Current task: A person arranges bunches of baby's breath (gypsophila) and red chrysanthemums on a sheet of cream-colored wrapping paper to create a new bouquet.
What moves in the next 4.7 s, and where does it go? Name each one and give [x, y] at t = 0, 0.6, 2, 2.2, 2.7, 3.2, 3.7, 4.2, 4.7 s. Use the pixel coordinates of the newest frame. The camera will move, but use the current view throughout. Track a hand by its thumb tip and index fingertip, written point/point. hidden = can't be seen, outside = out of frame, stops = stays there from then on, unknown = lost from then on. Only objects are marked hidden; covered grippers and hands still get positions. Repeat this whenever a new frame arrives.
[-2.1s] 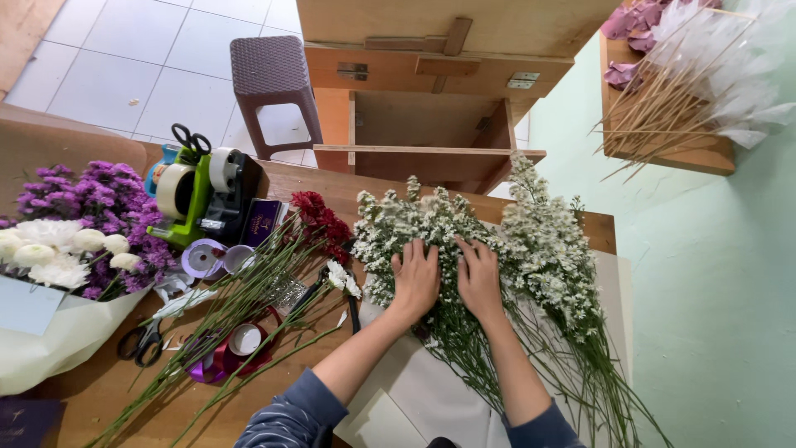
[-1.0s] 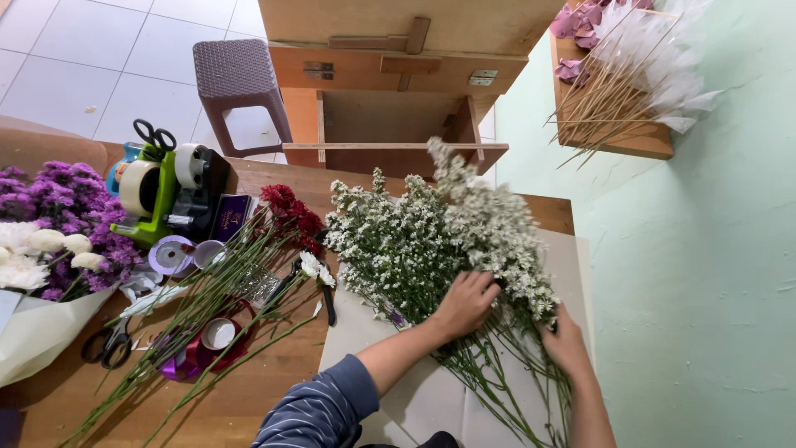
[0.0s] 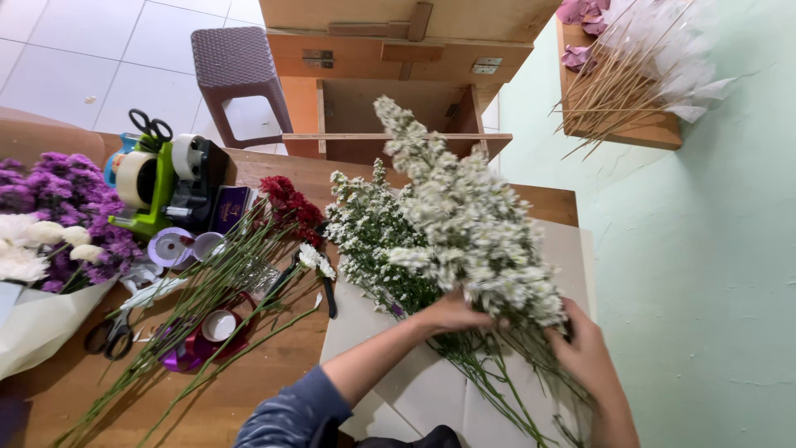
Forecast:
small bunch of white baby's breath: [483, 243] [406, 260] [432, 261] [442, 262] [453, 277] [490, 313] [492, 302] [456, 283] [441, 288]
large bunch of white baby's breath: [383, 249] [383, 249] [383, 249] [383, 249] [383, 249] [383, 249] [383, 249] [407, 263] [404, 257]
left hand: [487, 291]/[506, 290] [436, 309]/[398, 299] [471, 346]/[477, 327] [476, 348]/[471, 331] [477, 380]/[482, 335] [479, 381]/[481, 337] [505, 397]/[489, 349] [523, 351]/[528, 353] [511, 414]/[526, 385]
right hand: [545, 326]/[546, 298] [485, 328]/[499, 309] [497, 323]/[495, 300] [479, 340]/[498, 315] [490, 336]/[498, 319] [542, 380]/[542, 356] [526, 370]/[535, 348] [516, 420]/[535, 402] [550, 429]/[544, 423]

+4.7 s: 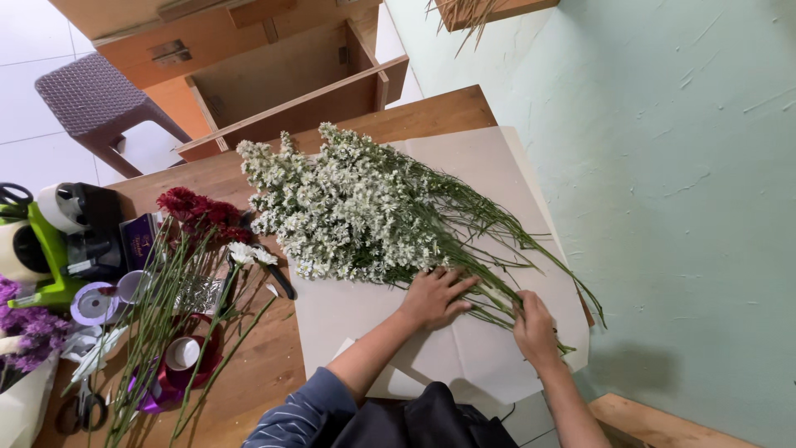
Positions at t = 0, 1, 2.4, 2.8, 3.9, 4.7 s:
small bunch of white baby's breath: [379, 227] [393, 234] [385, 229] [377, 231] [387, 231] [399, 229]
large bunch of white baby's breath: [326, 212] [327, 210] [343, 200] stops
left hand: [473, 306]/[479, 276] [462, 294]/[458, 282] [536, 296]/[526, 281] [530, 337]/[532, 306] [534, 343]/[521, 315] [528, 321]/[524, 322]
right hand: [519, 304]/[513, 302] [559, 321]/[549, 313] [539, 325]/[538, 318] [547, 327]/[534, 317] [561, 339]/[544, 318] [595, 345]/[571, 335]

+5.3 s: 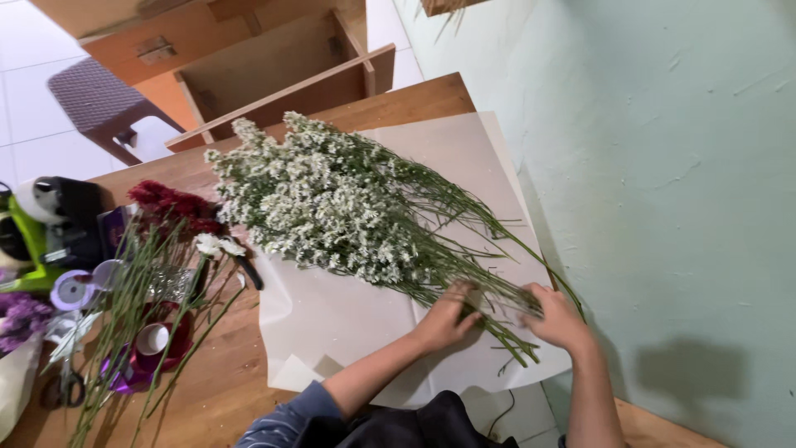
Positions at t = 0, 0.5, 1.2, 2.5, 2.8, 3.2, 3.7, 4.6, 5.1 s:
small bunch of white baby's breath: [354, 227] [342, 225] [413, 173] [309, 187] [297, 179] [304, 160] [440, 139] [388, 150] [388, 150]
large bunch of white baby's breath: [305, 197] [279, 209] [279, 209] [279, 209] [279, 209] [279, 209] [279, 209] [279, 209] [276, 202]
left hand: [484, 316]/[477, 288] [398, 285]/[403, 278] [364, 287]/[365, 288] [315, 277]/[312, 285] [306, 278]/[310, 281] [289, 254]/[289, 257] [325, 237]/[318, 219] [320, 244]/[307, 221] [290, 229]/[282, 220]
right hand: [520, 317]/[518, 296] [431, 277]/[428, 256] [463, 219]/[470, 198] [355, 238]/[353, 231] [365, 241]/[355, 231] [380, 216]/[370, 208] [471, 174]/[472, 159] [371, 179]/[365, 148] [285, 219]/[311, 199]

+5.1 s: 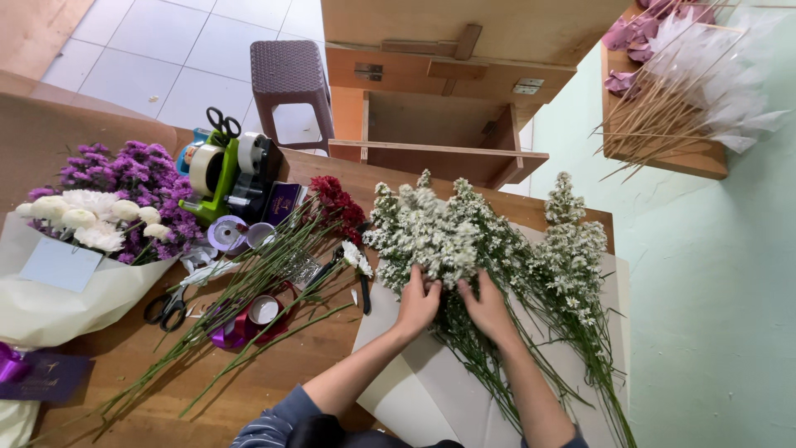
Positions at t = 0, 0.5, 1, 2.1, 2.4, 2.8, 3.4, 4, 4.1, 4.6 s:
left hand: [438, 282]/[430, 268] [437, 281]/[425, 271] [440, 280]/[432, 276] [444, 298]/[445, 294] [440, 304]/[445, 298] [448, 291]/[447, 280] [438, 297]/[431, 292] [450, 298]/[441, 292] stops
right hand: [453, 278]/[470, 267] [475, 276]/[485, 269] [490, 278]/[485, 273] [463, 293]/[459, 288] [502, 288]/[509, 279] [542, 290]/[548, 282] [455, 300]/[460, 281] [490, 277]/[491, 272] [506, 274]/[507, 268] [474, 289]/[477, 284]

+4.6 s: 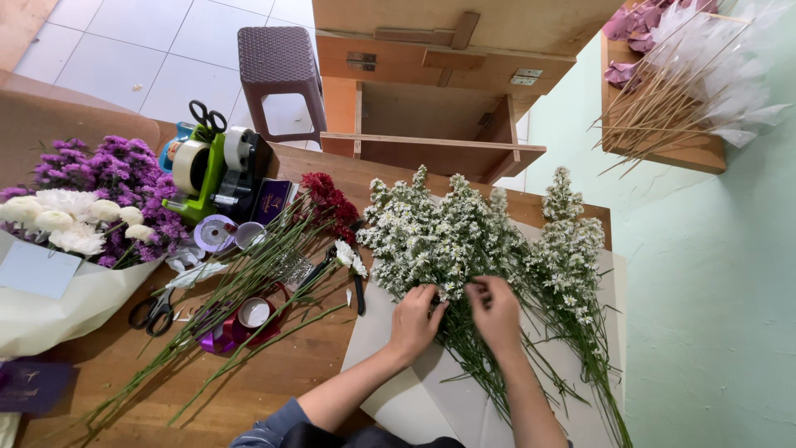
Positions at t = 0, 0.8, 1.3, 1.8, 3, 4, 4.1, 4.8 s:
small white card: hidden hidden hidden hidden [294, 201] [292, 203] [292, 203] [317, 234]
left hand: [447, 306]/[439, 295] [447, 307]/[450, 293] [301, 239]/[274, 226] [296, 247]/[298, 240] [271, 215]/[260, 201] [270, 220]/[264, 206] [268, 220]/[264, 205] [281, 245]/[291, 245]
right hand: [471, 290]/[474, 285] [480, 292]/[487, 275] [438, 282]/[433, 273] [311, 248]/[293, 236] [276, 207]/[278, 204] [283, 207]/[286, 203] [281, 209]/[285, 204] [312, 248]/[314, 242]

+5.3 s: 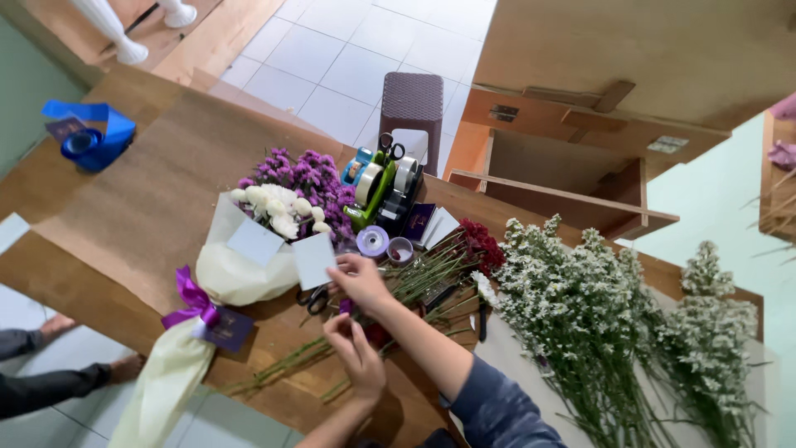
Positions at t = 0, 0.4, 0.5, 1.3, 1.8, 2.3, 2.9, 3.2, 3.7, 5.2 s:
small white card: [315, 260] [256, 254] [248, 244] [250, 238] [250, 238] [250, 238] hidden hidden hidden hidden
left hand: [350, 328]/[348, 318] [320, 325]/[322, 318] [304, 322]/[305, 314] [403, 323]/[408, 324] [554, 379]/[567, 364] [590, 363]/[590, 341] [626, 352]/[621, 337] [597, 353]/[594, 342] [580, 351]/[585, 348] [609, 257]/[611, 256]
right hand: [330, 272]/[329, 268] [259, 255]/[266, 256] [250, 251]/[257, 244] [439, 326]/[437, 322] [670, 384]/[691, 368] [654, 363]/[649, 355] [640, 383]/[633, 374] [624, 376]/[621, 379] [659, 353]/[662, 344] [622, 330]/[632, 321]

